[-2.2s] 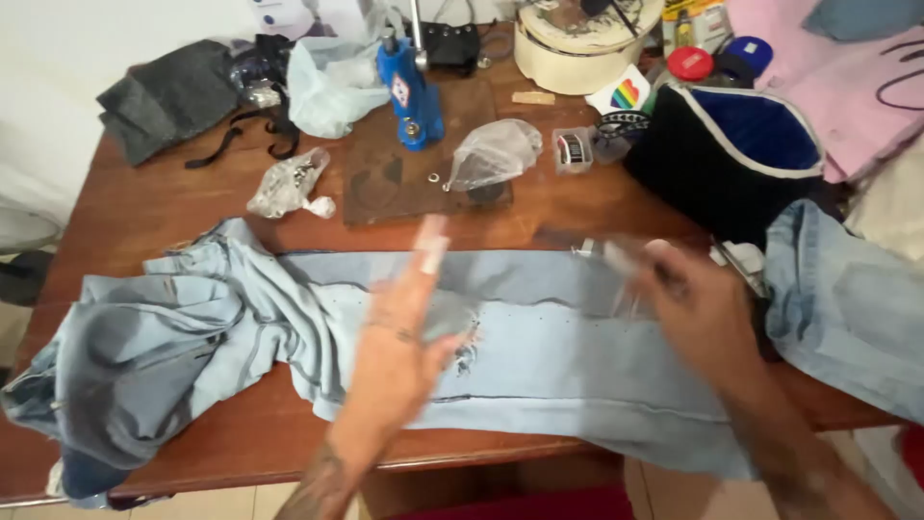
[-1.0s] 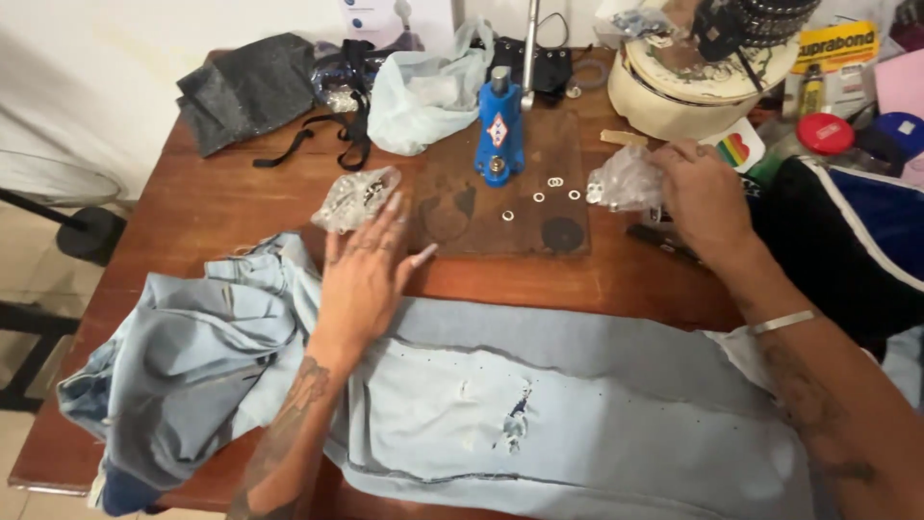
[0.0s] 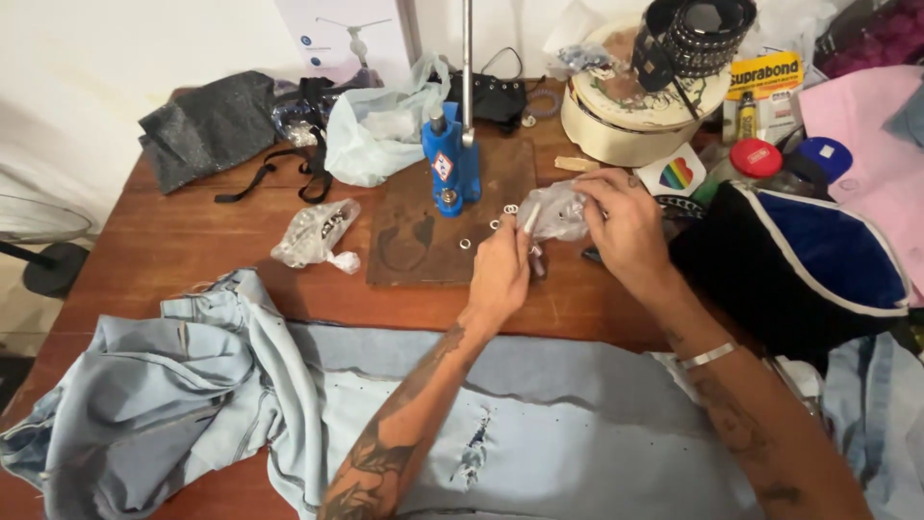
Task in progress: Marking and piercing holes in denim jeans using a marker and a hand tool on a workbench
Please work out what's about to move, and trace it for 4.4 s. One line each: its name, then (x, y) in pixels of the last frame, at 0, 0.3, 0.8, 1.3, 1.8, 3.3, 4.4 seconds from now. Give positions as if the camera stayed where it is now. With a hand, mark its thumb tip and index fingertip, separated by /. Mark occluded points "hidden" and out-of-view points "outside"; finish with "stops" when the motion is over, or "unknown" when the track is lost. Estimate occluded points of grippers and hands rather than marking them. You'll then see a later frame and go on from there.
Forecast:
light blue inside-out jeans: (411, 426) (411, 426) (411, 426) (411, 426) (411, 426) (338, 417) (345, 412)
clear plastic bag of washers: (556, 211) (557, 212) (574, 209) (568, 224) (560, 232) stops
knotted plastic bag of metal eyelets: (316, 234) (316, 234) (332, 236) (315, 233) (296, 234) stops
purple-handled thread snips: hidden hidden hidden hidden hidden (771, 452) (775, 480)
left hand: (531, 230)/(528, 238) (538, 239)/(543, 251) (315, 234)/(319, 216) (336, 239)/(342, 208) (328, 239)/(336, 198) (513, 460)/(523, 391) (601, 436)/(612, 392)
right hand: (587, 198)/(572, 190) (593, 198)/(579, 188) (611, 195)/(598, 181) (610, 216)/(594, 202) (609, 253)/(590, 231) (770, 476)/(792, 434) (735, 471)/(822, 481)

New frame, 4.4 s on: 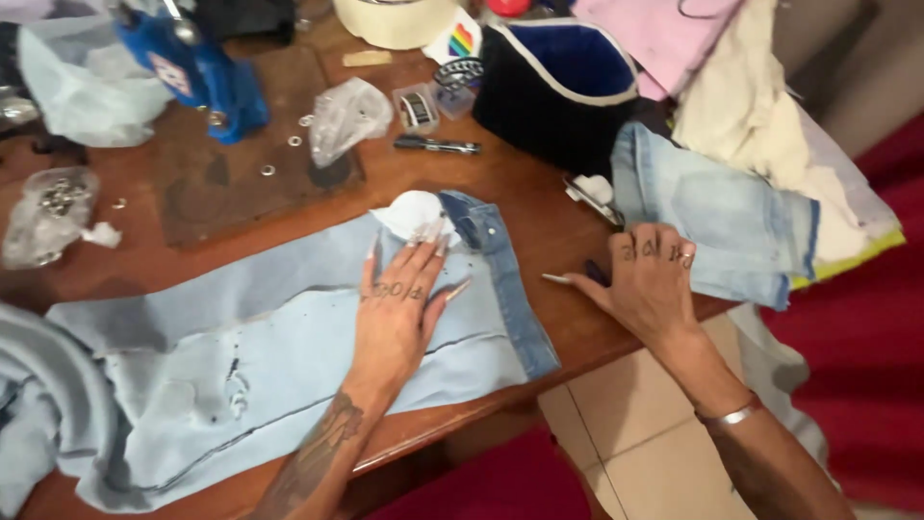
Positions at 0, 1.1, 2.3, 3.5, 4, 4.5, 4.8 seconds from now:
light blue inside-out jeans: (202, 376) (202, 376) (193, 370) (195, 380) (185, 375) (193, 395) (207, 380)
purple-handled thread snips: (596, 272) (563, 234) (538, 285) (559, 302) (613, 267) (619, 313) (565, 332)
left hand: (451, 293)/(445, 249) (466, 294)/(460, 246) (456, 326)/(455, 311) (465, 329)/(474, 316) (468, 306)/(475, 295) (454, 314)/(461, 313) (467, 308)/(473, 307)
right hand: (567, 278)/(626, 257) (519, 246)/(534, 233) (494, 290)/(490, 282) (512, 297)/(515, 299) (597, 258)/(595, 254) (610, 313)/(607, 297) (568, 345)/(553, 331)

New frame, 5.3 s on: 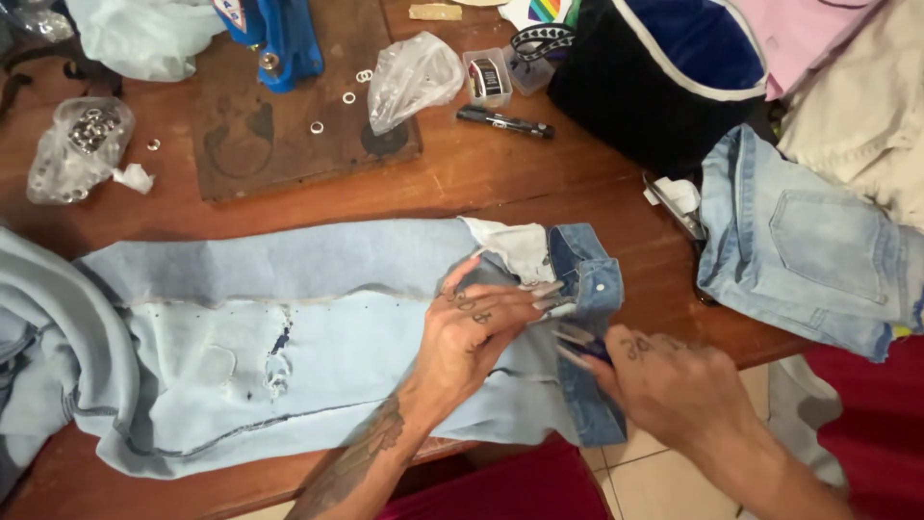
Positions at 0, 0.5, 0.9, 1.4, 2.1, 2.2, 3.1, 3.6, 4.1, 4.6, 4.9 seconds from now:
light blue inside-out jeans: (231, 347) (228, 348) (229, 347) (232, 345) (233, 363) (231, 365) (218, 368) stops
purple-handled thread snips: (586, 344) (579, 324) (579, 323) (580, 323) (544, 314) (545, 311) (547, 322) (554, 321) stops
left hand: (523, 312)/(540, 312) (520, 312)/(541, 311) (524, 314)/(541, 311) (524, 313)/(542, 311) (509, 307)/(516, 306) (510, 307)/(518, 309) (509, 312)/(521, 315) (508, 313)/(519, 310) (511, 313)/(524, 314) stops
right hand: (584, 360)/(631, 363) (585, 349)/(628, 340) (586, 348)/(622, 335) (587, 346)/(614, 333) (549, 340)/(571, 320) (545, 335)/(572, 321) (548, 348)/(576, 321) (556, 351)/(582, 324) (555, 348)/(587, 330) (558, 346)/(594, 328) (559, 344)/(599, 343)

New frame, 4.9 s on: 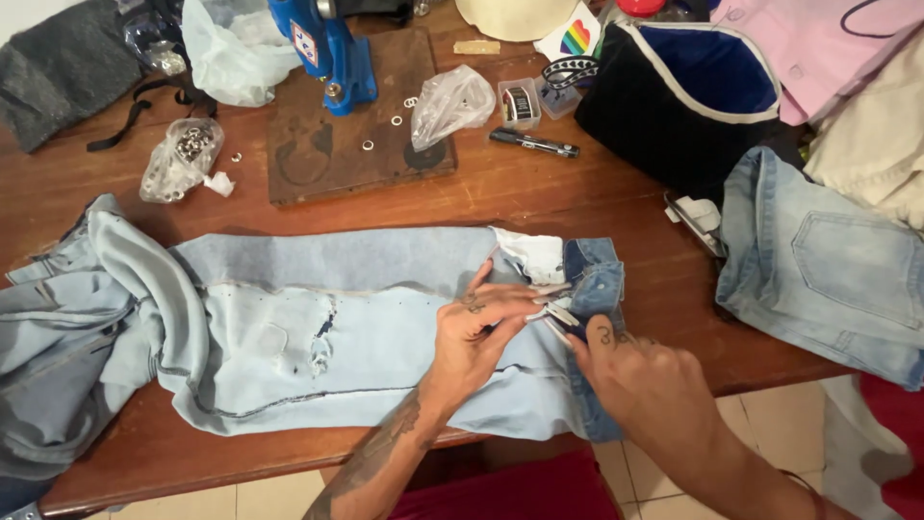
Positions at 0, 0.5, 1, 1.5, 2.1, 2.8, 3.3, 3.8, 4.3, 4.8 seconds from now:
purple-handled thread snips: (572, 325) (576, 326) (577, 322) (575, 326) (646, 303) (621, 293) (637, 307) (629, 318) (640, 336) (639, 340)
left hand: (528, 311)/(538, 313) (531, 312)/(538, 309) (533, 315)/(541, 311) (532, 316)/(542, 315) (530, 304)/(532, 305) (515, 340)/(503, 297) (540, 328)/(530, 275) (534, 315)/(542, 301) (517, 342)/(519, 280) (492, 349)/(480, 290)
right hand: (571, 344)/(610, 346) (573, 346)/(614, 339) (577, 345)/(615, 341) (576, 341)/(613, 354) (650, 300)/(649, 316) (623, 289)/(614, 313) (637, 312)/(630, 335) (633, 319)/(630, 349) (639, 332)/(640, 362) (636, 332)/(638, 365)

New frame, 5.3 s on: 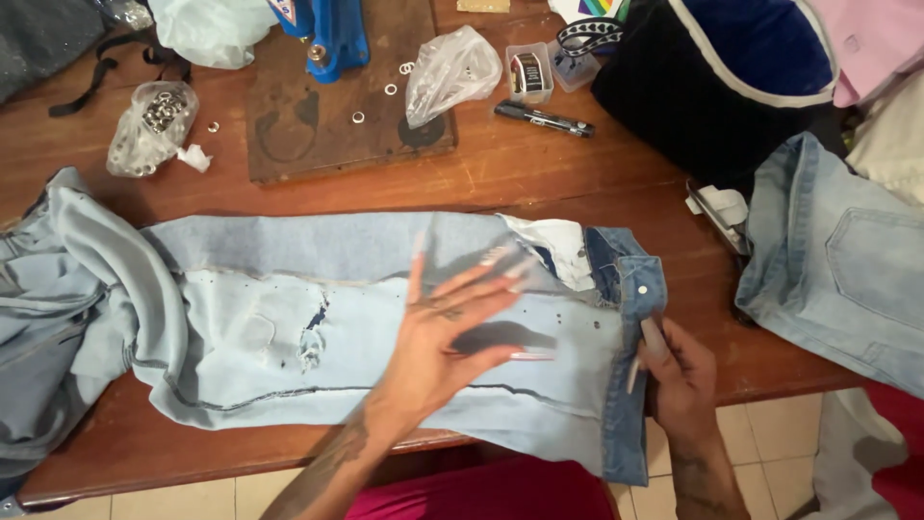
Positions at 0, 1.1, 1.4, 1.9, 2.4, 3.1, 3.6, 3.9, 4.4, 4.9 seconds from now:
light blue inside-out jeans: (264, 322) (261, 318) (261, 322) (256, 340) (262, 342) stops
purple-handled thread snips: (651, 341) (655, 344) (655, 377) (591, 325) (586, 323) (582, 323) (576, 326) (578, 322) (577, 324) (571, 326)
left hand: (525, 357)/(518, 298) (550, 313)/(553, 309) (550, 312)/(555, 311) (549, 321)/(555, 318) (555, 319)/(557, 316) (555, 319)/(554, 313) (554, 320)/(553, 313) (555, 318)/(554, 312) stops
right hand: (646, 332)/(649, 367) (646, 339)/(642, 361) (635, 386)/(680, 401) (593, 347)/(625, 330) (589, 343)/(606, 318) (575, 346)/(598, 322) (578, 359)/(587, 328) (575, 352)/(589, 323) (571, 352)/(596, 343) (566, 356)/(593, 350)

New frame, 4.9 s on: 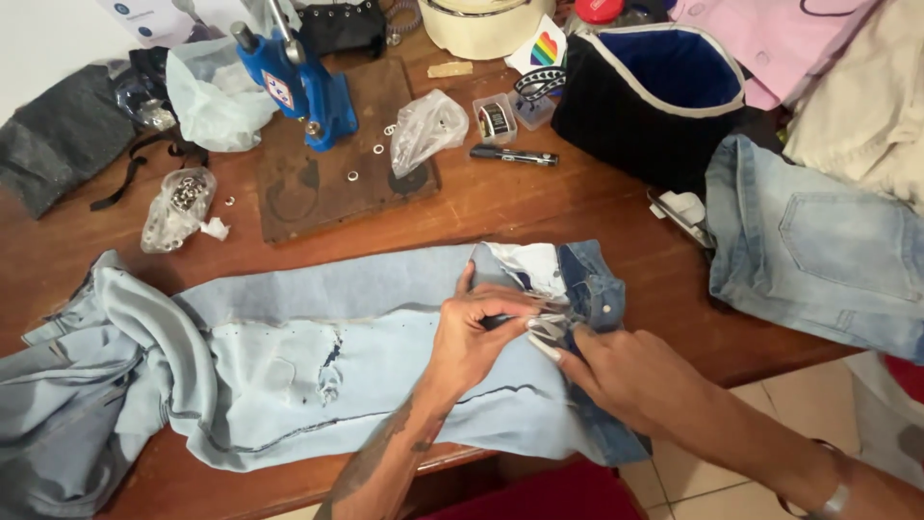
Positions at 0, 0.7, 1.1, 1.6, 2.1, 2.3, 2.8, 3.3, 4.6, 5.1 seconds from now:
purple-handled thread snips: (560, 334) (570, 332) (582, 344) (570, 347) (575, 348) (623, 346) (624, 317) (642, 311) (631, 325) (572, 341)
left hand: (535, 319)/(535, 317) (533, 324)/(540, 317) (522, 335)/(528, 305) (500, 329)/(515, 321) (495, 324)/(501, 317) (508, 351)/(501, 299) (527, 346)/(523, 297) (523, 326)/(522, 281) (504, 345)/(496, 298) (495, 355)/(487, 307)
right hand: (558, 361)/(585, 354) (575, 360)/(598, 358) (580, 370)/(616, 377) (567, 371)/(595, 370) (572, 370)/(593, 364) (624, 364)/(638, 370) (606, 288)/(621, 347) (645, 296)/(640, 335) (631, 292)/(632, 331) (557, 353)/(553, 324)

